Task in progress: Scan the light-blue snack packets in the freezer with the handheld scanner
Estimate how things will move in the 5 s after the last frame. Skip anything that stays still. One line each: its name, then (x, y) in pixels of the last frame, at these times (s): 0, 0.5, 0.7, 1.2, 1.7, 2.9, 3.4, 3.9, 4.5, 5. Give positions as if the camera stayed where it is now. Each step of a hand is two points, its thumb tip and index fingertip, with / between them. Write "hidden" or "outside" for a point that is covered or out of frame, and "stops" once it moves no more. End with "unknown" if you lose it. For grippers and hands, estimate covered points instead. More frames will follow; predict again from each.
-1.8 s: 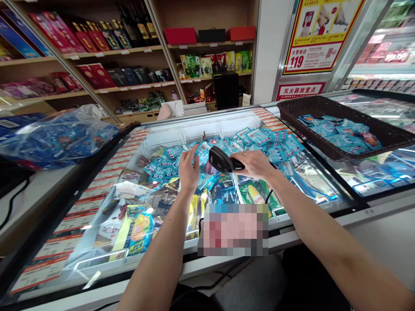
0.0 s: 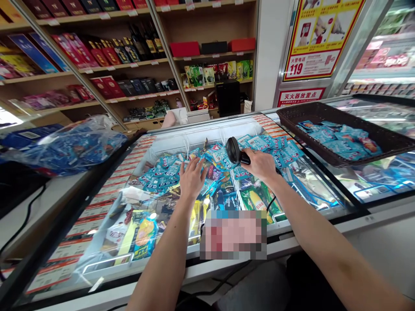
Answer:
black handheld barcode scanner: (237, 153) (236, 146) (241, 143) (243, 148) (238, 157) (229, 165) (229, 165) (233, 160) (238, 156) (238, 157)
light-blue snack packet: hidden (222, 157) (223, 157) (223, 158) (210, 158) (209, 161) hidden hidden hidden hidden
left hand: (207, 169)/(206, 159) (220, 165)/(218, 156) (227, 162)/(224, 154) (226, 165)/(219, 153) (209, 165)/(202, 158) (211, 165)/(209, 157) unknown
right hand: (242, 162)/(244, 151) (244, 157)/(245, 146) (247, 156)/(248, 144) (250, 158)/(251, 146) (246, 166)/(245, 154) (239, 174)/(237, 163) (240, 173)/(239, 163) (243, 170)/(242, 160) (246, 165)/(247, 155) (246, 165)/(246, 155)

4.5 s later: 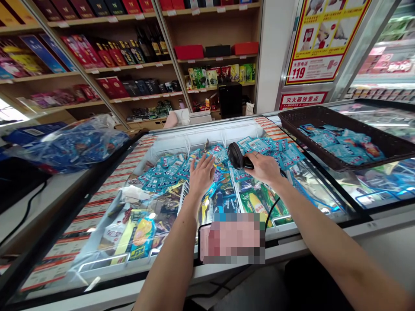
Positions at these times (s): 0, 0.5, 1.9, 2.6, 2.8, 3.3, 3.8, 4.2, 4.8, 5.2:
black handheld barcode scanner: (239, 158) (238, 159) (237, 159) (231, 169) (231, 169) (231, 170) (234, 164) (236, 162) (245, 150) (244, 151)
light-blue snack packet: hidden (216, 172) (209, 161) (209, 160) (209, 160) (209, 160) (199, 160) (198, 161) (195, 163) (195, 163)
left hand: (215, 169)/(218, 158) (220, 172)/(223, 166) (201, 164)/(195, 156) (202, 164)/(198, 159) (203, 164)/(199, 159) (203, 164)/(200, 159) (197, 166)/(194, 156) (210, 168)/(210, 164) (224, 174)/(227, 162) (226, 173)/(228, 171)
right hand: (246, 167)/(247, 157) (246, 167)/(247, 157) (246, 168)/(245, 158) (242, 176)/(239, 167) (241, 176)/(238, 167) (241, 177)/(238, 167) (242, 173)/(242, 163) (245, 171)/(244, 161) (252, 160)/(253, 152) (251, 161)/(253, 152)

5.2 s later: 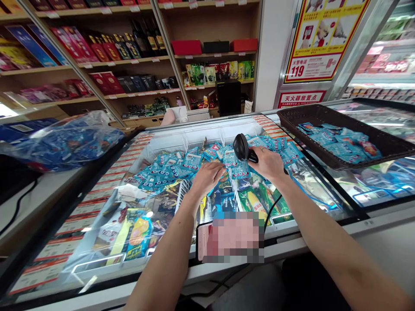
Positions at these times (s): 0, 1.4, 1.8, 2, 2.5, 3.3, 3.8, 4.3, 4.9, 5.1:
black handheld barcode scanner: (243, 149) (237, 156) (235, 160) (234, 163) (232, 165) (238, 156) stops
light-blue snack packet: (219, 167) (209, 159) (209, 159) (209, 158) (209, 158) (201, 156) hidden hidden hidden hidden
left hand: (224, 172)/(226, 170) (207, 164)/(202, 156) (206, 164)/(202, 156) (206, 164)/(202, 156) (206, 164)/(202, 156) (202, 165)/(193, 150) (220, 168)/(221, 157) (221, 169)/(223, 159) (219, 167)/(215, 160) (218, 167)/(212, 158)
right hand: (250, 159)/(252, 150) (247, 166)/(245, 155) (244, 170)/(243, 159) (243, 171)/(242, 161) (242, 172)/(240, 163) (247, 165)/(246, 154) stops

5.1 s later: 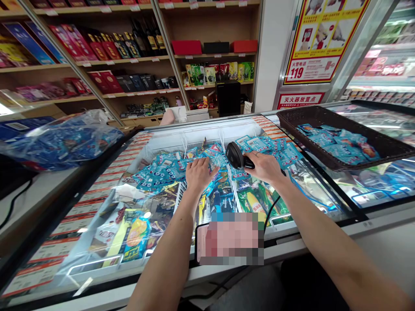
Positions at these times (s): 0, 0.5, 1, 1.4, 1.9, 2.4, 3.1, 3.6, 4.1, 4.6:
black handheld barcode scanner: (237, 157) (238, 157) (238, 157) (238, 158) (237, 158) (236, 160) (233, 164) (232, 167) (232, 168) (233, 163)
light-blue snack packet: hidden hidden (213, 164) (214, 164) (212, 163) (209, 158) (209, 158) (209, 158) (210, 158) (207, 156)
left hand: (217, 168)/(212, 158) (217, 167)/(216, 163) (217, 166)/(215, 167) (219, 169)/(211, 154) (212, 165)/(206, 156) (203, 161)/(200, 154) (204, 161)/(201, 153) (204, 161)/(202, 154) (206, 162)/(205, 154) (202, 161)/(201, 153)
right hand: (246, 166)/(245, 156) (247, 166)/(245, 156) (247, 166)/(246, 156) (246, 167)/(245, 157) (246, 167)/(246, 157) (245, 169)/(243, 159) (243, 172)/(242, 162) (242, 174)/(239, 165) (242, 175)/(238, 165) (243, 171)/(241, 161)

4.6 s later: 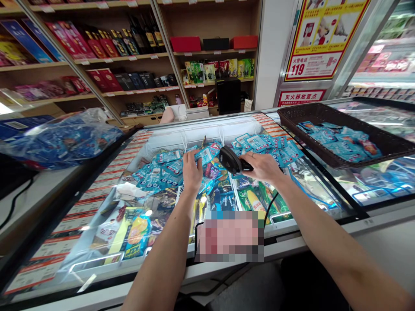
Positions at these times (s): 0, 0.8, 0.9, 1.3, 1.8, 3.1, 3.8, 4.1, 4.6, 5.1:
black handheld barcode scanner: (233, 162) (243, 148) (244, 148) (242, 150) (242, 151) (232, 163) (232, 163) (232, 163) (234, 159) (237, 154)
light-blue snack packet: (206, 155) (200, 162) (200, 162) hidden hidden hidden hidden hidden hidden hidden
light-blue snack packet: hidden (230, 164) (230, 164) (224, 164) (214, 156) (213, 154) (213, 154) (213, 154) (210, 153) hidden
left hand: (202, 159)/(200, 151) (233, 179)/(240, 170) (232, 177)/(237, 172) (229, 173)/(220, 160) (218, 166)/(204, 149) (211, 161)/(209, 146) (212, 161)/(210, 147) (211, 161)/(209, 146) (212, 163)/(212, 151) (215, 162)/(213, 155)
right hand: (243, 170)/(241, 159) (250, 158)/(252, 149) (251, 158)/(251, 149) (249, 159)/(251, 151) (249, 160)/(251, 151) (242, 171)/(239, 161) (241, 171)/(239, 161) (241, 171)/(239, 161) (243, 168)/(242, 158) (246, 164)/(246, 154)

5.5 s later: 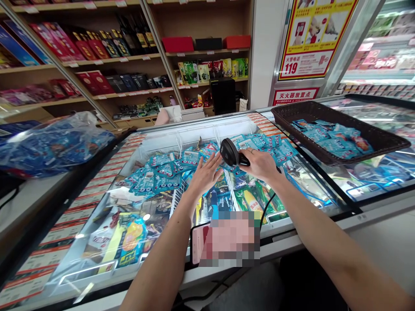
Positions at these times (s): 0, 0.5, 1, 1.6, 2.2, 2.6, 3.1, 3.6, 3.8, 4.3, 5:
black handheld barcode scanner: (232, 154) (234, 152) (232, 155) (232, 156) (230, 157) (227, 163) (227, 165) (227, 163) (226, 165) (227, 165) (232, 153)
light-blue snack packet: hidden (217, 161) (209, 161) (203, 161) (198, 155) (200, 154) (200, 153) (199, 153) (199, 154) (199, 153) (197, 160)
left hand: (223, 171)/(225, 157) (223, 170)/(224, 164) (214, 166)/(212, 158) (203, 160)/(202, 158) (195, 159)/(186, 149) (199, 158)/(191, 152) (199, 159)/(187, 148) (198, 160)/(187, 151) (198, 160)/(187, 151) (199, 160)/(188, 151) (196, 163)/(187, 151)
right hand: (241, 164)/(240, 154) (242, 162)/(242, 152) (242, 164)/(241, 154) (241, 165)/(240, 155) (240, 166)/(238, 155) (238, 172)/(235, 162) (237, 173)/(235, 162) (237, 172)/(235, 163) (237, 173)/(235, 163) (236, 173)/(235, 163) (242, 163)/(240, 148)

